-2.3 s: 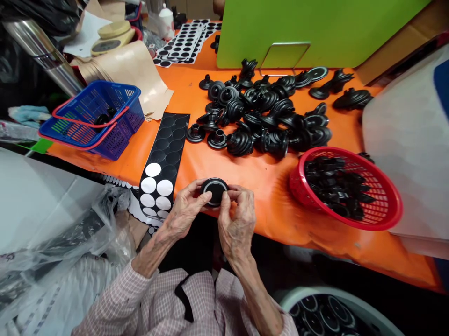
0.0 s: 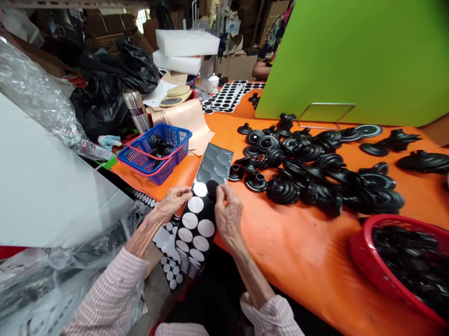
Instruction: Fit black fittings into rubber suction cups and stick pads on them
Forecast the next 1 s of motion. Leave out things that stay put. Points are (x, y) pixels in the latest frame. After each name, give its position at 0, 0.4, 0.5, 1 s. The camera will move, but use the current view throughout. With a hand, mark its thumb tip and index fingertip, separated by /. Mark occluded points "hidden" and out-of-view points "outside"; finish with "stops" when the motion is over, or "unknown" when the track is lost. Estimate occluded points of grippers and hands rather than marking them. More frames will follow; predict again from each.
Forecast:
long sheet of round black adhesive pads: (203, 203) (208, 195) stops
round black adhesive pad: (213, 189) (242, 222) (269, 225) (337, 242)
left hand: (197, 195)/(197, 196) (246, 220)/(238, 218) (268, 225)/(258, 220) (332, 231)/(328, 235)
right hand: (219, 189)/(212, 192) (242, 231)/(240, 216) (263, 235)/(259, 221) (339, 245)/(324, 245)

